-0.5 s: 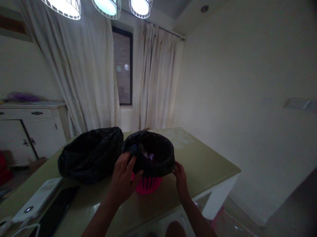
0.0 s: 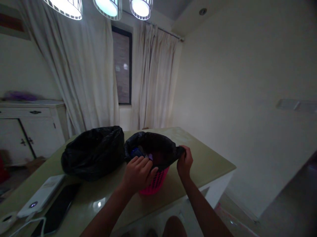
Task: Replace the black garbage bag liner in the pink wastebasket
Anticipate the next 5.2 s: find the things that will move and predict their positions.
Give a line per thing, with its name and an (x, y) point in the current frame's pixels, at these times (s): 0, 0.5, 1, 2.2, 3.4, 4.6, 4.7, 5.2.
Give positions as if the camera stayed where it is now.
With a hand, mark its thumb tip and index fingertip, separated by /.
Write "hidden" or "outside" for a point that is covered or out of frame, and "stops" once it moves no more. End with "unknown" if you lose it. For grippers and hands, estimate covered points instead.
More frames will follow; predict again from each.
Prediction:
black garbage bag with trash: (153, 151) (149, 151) (146, 151) (147, 157) (165, 145) (159, 151) (159, 153) (157, 157)
left hand: (156, 166)/(151, 170) (157, 166)/(152, 172) (162, 166)/(159, 170) (120, 152)/(122, 147) (141, 158)/(141, 142) (144, 136)/(150, 137) (145, 133)/(152, 133) (150, 136)/(152, 136)
right hand: (183, 150)/(178, 148) (161, 137)/(154, 139) (153, 136)/(147, 141) (155, 141)/(155, 136) (149, 161)/(142, 153) (167, 149)/(163, 143) (158, 133)/(157, 136) (148, 145)/(149, 147)

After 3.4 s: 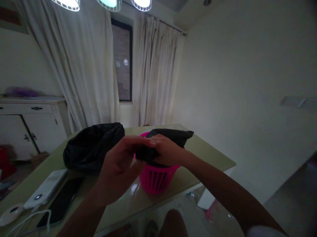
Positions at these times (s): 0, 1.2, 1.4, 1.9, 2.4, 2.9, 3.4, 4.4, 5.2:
black garbage bag with trash: (166, 142) (160, 148) (160, 150) (157, 153) (157, 154) (155, 154) (152, 154) (150, 150) (197, 142)
pink plastic wastebasket: (157, 172) (157, 172) (157, 172) (157, 172) (157, 172) (157, 172) (157, 172) (156, 171) (153, 167)
left hand: (141, 154)/(141, 139) (145, 132)/(150, 134) (146, 129)/(152, 129) (151, 133)/(153, 133) (150, 139)/(157, 133) (148, 137)/(152, 136) (152, 130)/(153, 135) (161, 169)/(157, 170) (102, 144)/(104, 145)
right hand: (150, 157)/(142, 150) (168, 146)/(164, 140) (159, 129)/(158, 133) (149, 142)/(149, 144) (153, 141)/(151, 144) (151, 143)/(149, 144) (151, 145)/(148, 137) (153, 152)/(150, 150) (200, 133)/(198, 127)

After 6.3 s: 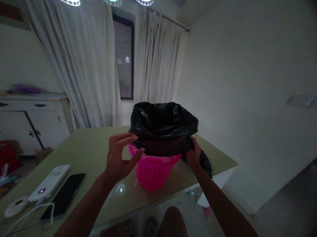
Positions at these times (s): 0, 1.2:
empty black garbage bag: (163, 128) (157, 155)
left hand: (143, 149)/(139, 137) (135, 177)/(135, 183)
right hand: (187, 144)/(184, 137) (176, 172)/(170, 167)

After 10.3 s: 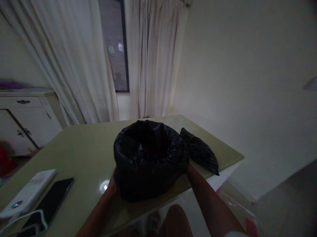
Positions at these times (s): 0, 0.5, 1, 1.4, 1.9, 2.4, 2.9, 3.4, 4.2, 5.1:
empty black garbage bag: hidden (151, 157) (158, 158) (158, 157) (143, 150) (141, 150) (129, 140) outside hidden (64, 171)

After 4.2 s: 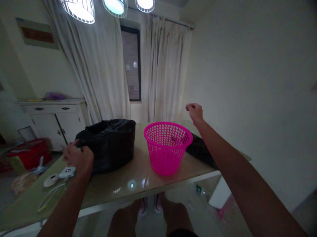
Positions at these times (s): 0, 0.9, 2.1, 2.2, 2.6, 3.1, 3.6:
black garbage bag with trash: (201, 150) (195, 139) (162, 138) (162, 137) (161, 142) (161, 140) (159, 139)
pink plastic wastebasket: (167, 149) (160, 155) (158, 161) stops
right hand: (187, 106)/(185, 107) (196, 136)/(195, 135) (163, 131)/(170, 129) (163, 127)/(169, 127) (151, 138)/(154, 139) (160, 132)/(162, 133) (171, 127)/(167, 127)

